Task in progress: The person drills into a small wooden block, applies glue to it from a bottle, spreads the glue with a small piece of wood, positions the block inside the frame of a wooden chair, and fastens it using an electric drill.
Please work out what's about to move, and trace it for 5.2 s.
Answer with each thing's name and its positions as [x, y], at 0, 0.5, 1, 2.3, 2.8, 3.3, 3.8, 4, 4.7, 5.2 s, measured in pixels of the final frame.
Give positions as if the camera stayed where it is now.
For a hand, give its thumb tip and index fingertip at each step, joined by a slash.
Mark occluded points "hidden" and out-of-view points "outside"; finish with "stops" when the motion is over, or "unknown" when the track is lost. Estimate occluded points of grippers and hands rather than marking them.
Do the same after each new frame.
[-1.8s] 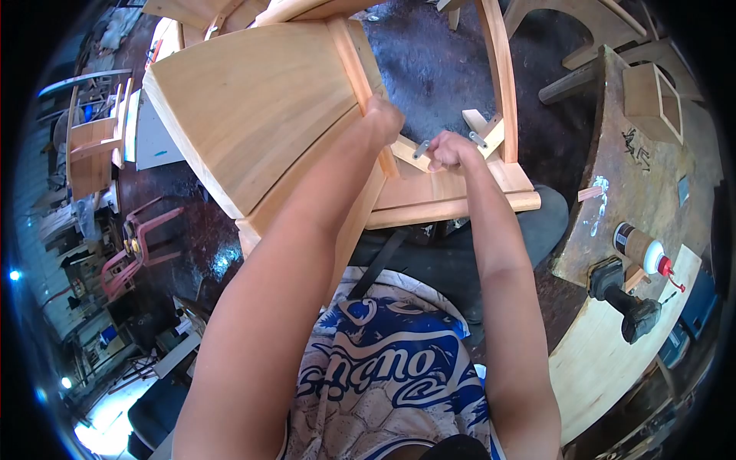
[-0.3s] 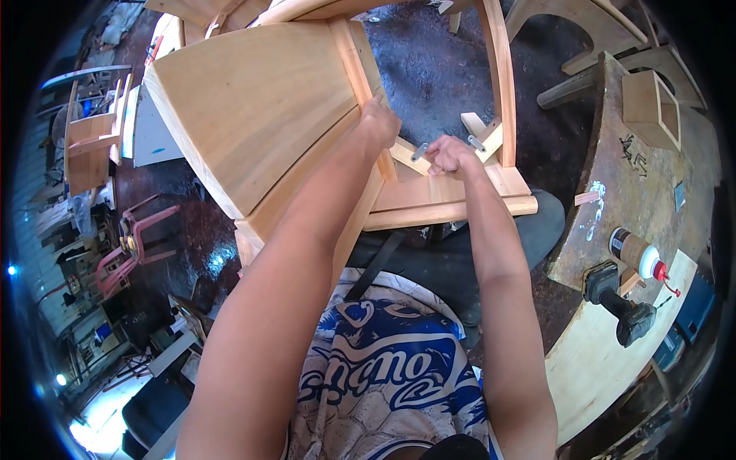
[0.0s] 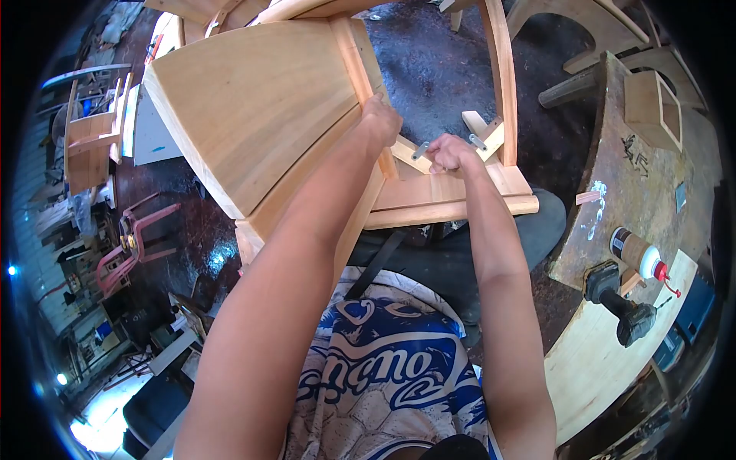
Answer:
cordless electric drill: [618, 305] [618, 305] [618, 305] [573, 235] [498, 125] [494, 128] [481, 111] [482, 113] [479, 114] [484, 118]
left hand: [384, 133]/[388, 130] [383, 136]/[388, 131] [414, 169]/[417, 153] stops
right hand: [435, 172]/[428, 152] [436, 173]/[429, 153] [437, 177]/[428, 159] [561, 234]/[571, 220] [488, 129]/[491, 131] [485, 131]/[489, 132] [482, 127]/[480, 127] [485, 129]/[481, 128] [483, 130]/[483, 130] [485, 134]/[484, 134]

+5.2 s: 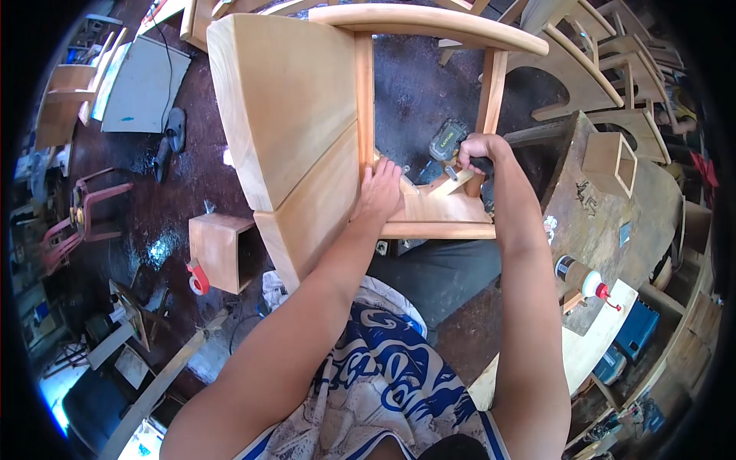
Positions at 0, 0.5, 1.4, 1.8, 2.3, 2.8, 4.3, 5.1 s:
right hand: [463, 167]/[463, 167] [462, 149]/[461, 149] [449, 152]/[443, 154] stops

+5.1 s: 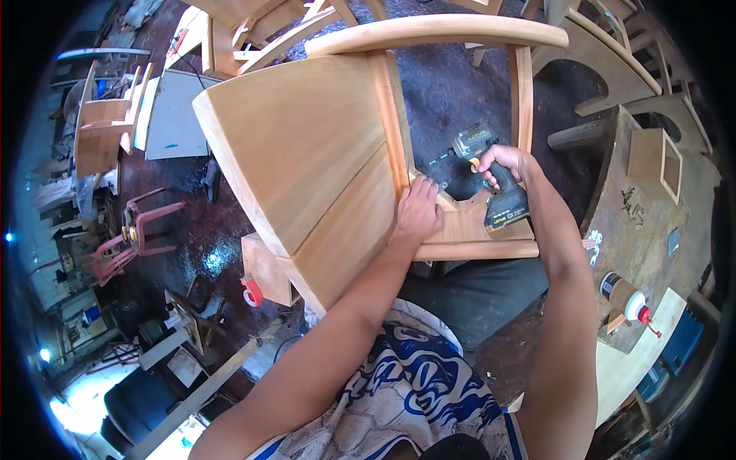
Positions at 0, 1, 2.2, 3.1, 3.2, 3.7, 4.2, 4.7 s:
cordless electric drill: [492, 171] [491, 170] [486, 169] [507, 162] [510, 162] [509, 170] [509, 167] [503, 162]
left hand: [437, 206]/[437, 186] [500, 128]/[486, 128] [494, 129]/[481, 128] [513, 121]/[505, 122] [515, 123]/[509, 123] [505, 131]/[500, 131] [504, 128]/[497, 127] [493, 126]/[485, 127]
right hand: [478, 168]/[476, 171] [479, 166]/[475, 167] [474, 169]/[472, 169] [497, 165]/[495, 164] [502, 169]/[502, 169] [503, 177]/[504, 179] [504, 175]/[503, 176] [498, 175]/[497, 175]

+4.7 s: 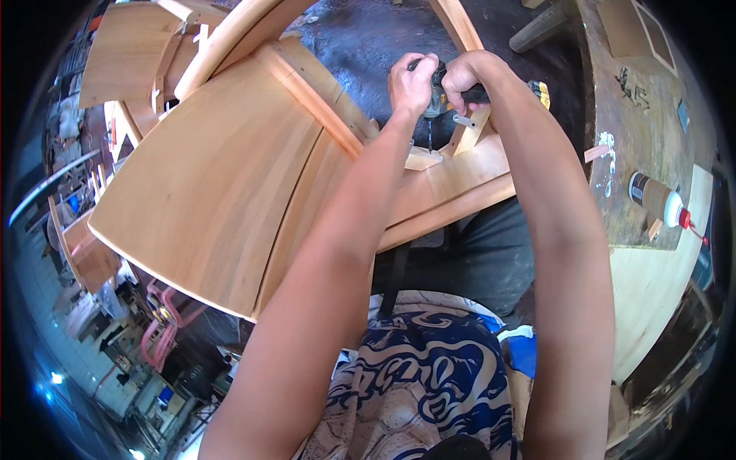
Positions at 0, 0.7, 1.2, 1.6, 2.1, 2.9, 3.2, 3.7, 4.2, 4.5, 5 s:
cordless electric drill: [463, 93] [457, 93] [457, 94] [456, 94] [455, 94] [460, 97] [459, 98] [462, 96] [465, 94] [500, 95] [508, 127]
left hand: [432, 58]/[425, 62] [428, 58]/[418, 62] [427, 62]/[417, 64] [427, 62]/[418, 66] [424, 65]/[415, 68] [430, 67]/[417, 69] [430, 68]/[417, 70] [432, 66]/[419, 70] [384, 48]/[423, 59] [405, 53]/[403, 62] [254, 3]/[243, 16]
right hand: [464, 110]/[463, 110] [463, 107]/[455, 108] [463, 107]/[459, 107] [464, 109]/[462, 110] [466, 109]/[464, 110] [468, 113]/[468, 111] [469, 113]/[469, 111] [469, 114]/[469, 112] [472, 110]/[468, 109] [489, 103]/[481, 89] [490, 130]/[475, 104]

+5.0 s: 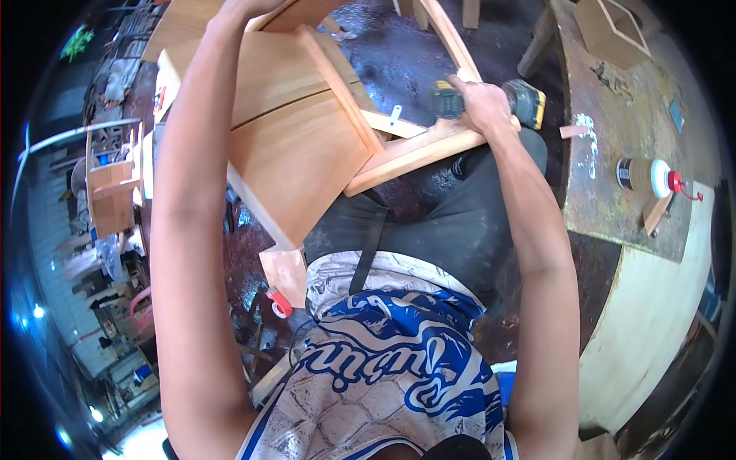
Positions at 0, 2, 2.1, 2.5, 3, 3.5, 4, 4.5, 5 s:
cordless electric drill: [483, 102] hidden hidden hidden hidden [481, 89] [626, 216] [627, 234] [627, 233]

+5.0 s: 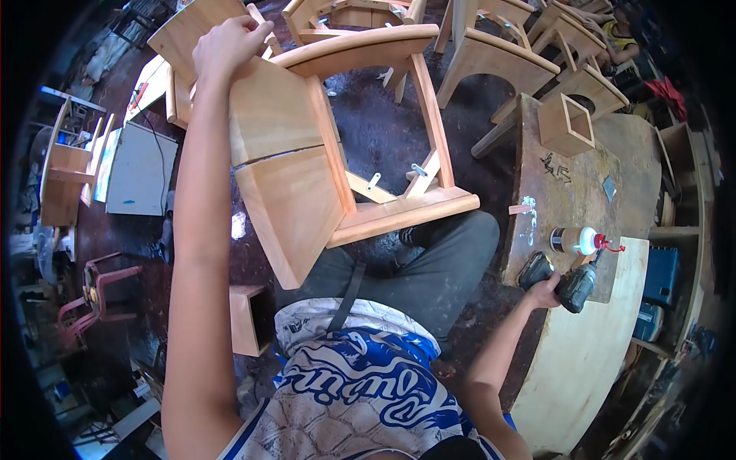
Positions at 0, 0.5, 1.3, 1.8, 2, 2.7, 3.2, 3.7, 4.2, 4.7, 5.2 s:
left hand: [267, 25]/[253, 31] [267, 31]/[252, 35] [276, 39]/[261, 43] [274, 39]/[259, 40] [274, 34]/[258, 36] [272, 30]/[254, 30] [269, 18]/[252, 20] stops
right hand: [556, 273]/[561, 276] [556, 272]/[560, 275] [401, 225]/[402, 203] [399, 198]/[388, 196] [402, 197]/[389, 197] [441, 201]/[438, 193] [476, 236]/[480, 225] stops

